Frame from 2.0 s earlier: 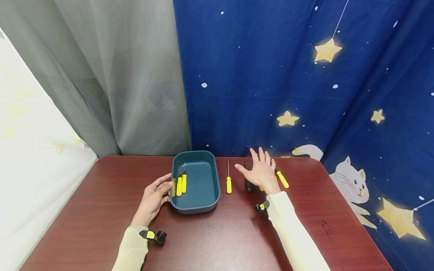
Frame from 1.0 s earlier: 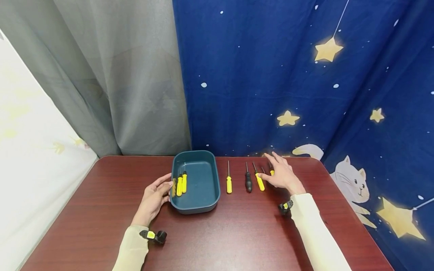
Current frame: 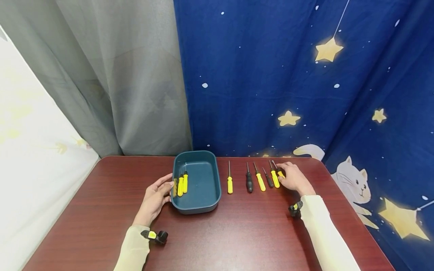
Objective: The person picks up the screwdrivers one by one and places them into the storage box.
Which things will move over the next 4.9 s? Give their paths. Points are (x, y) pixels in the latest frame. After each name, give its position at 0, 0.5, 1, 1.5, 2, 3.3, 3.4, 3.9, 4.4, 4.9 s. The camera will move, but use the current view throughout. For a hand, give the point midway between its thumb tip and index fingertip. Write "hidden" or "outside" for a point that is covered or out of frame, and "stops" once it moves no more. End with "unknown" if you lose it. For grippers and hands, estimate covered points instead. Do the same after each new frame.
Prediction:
yellow-handled screwdriver with black collar: (281, 175) (282, 175) (282, 175) (284, 173) (282, 170) (266, 170) (265, 171) (258, 170) (252, 170) (245, 171)
right hand: (275, 171) (277, 173) (278, 173) (281, 172) (277, 169) (262, 166) (260, 166) (255, 167) (248, 166) (240, 166)

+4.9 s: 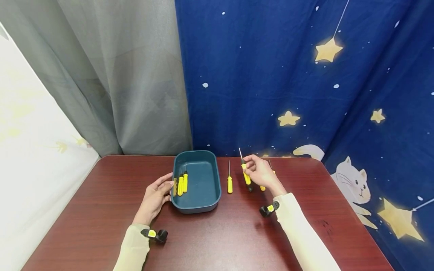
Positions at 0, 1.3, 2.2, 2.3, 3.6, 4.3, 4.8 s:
yellow-handled screwdriver with black collar: (245, 170) (231, 167) (216, 170) (215, 170) (201, 173) (195, 176) (192, 177)
right hand: (240, 166) (226, 163) (210, 166) (208, 166) (195, 169) (190, 172) (188, 174)

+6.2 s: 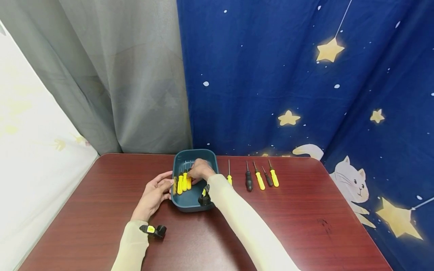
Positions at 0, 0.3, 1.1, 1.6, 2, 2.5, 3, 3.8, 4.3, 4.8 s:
right hand: (185, 178) (185, 176) (184, 169) (184, 174) (187, 169) (200, 160) (216, 154) (244, 151) (259, 153) (269, 161)

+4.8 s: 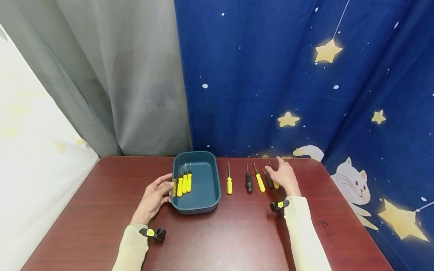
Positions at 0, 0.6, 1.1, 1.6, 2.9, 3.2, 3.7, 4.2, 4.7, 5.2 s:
yellow-handled screwdriver with black collar: (275, 182) (274, 177) (273, 176) (272, 175) (268, 170) (264, 169) (254, 169) (244, 171) (234, 171) (225, 172)
right hand: (269, 162) (270, 173) (269, 176) (270, 176) (266, 167) (262, 165) (252, 166) (242, 168) (233, 169) (225, 169)

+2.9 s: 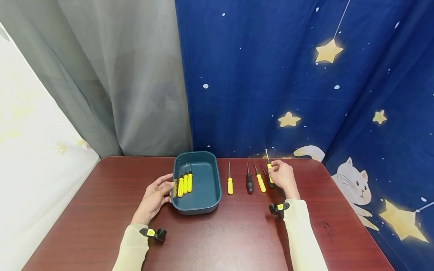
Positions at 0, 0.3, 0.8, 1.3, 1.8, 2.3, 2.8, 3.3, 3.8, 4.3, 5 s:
yellow-handled screwdriver with black collar: (270, 169) (266, 169) (256, 169) (247, 171) (238, 172) (229, 172) (219, 171) (211, 168) (205, 168) (201, 171) (198, 175)
right hand: (267, 167) (263, 166) (253, 166) (243, 168) (234, 170) (226, 169) (215, 167) (207, 165) (201, 166) (197, 168) (194, 174)

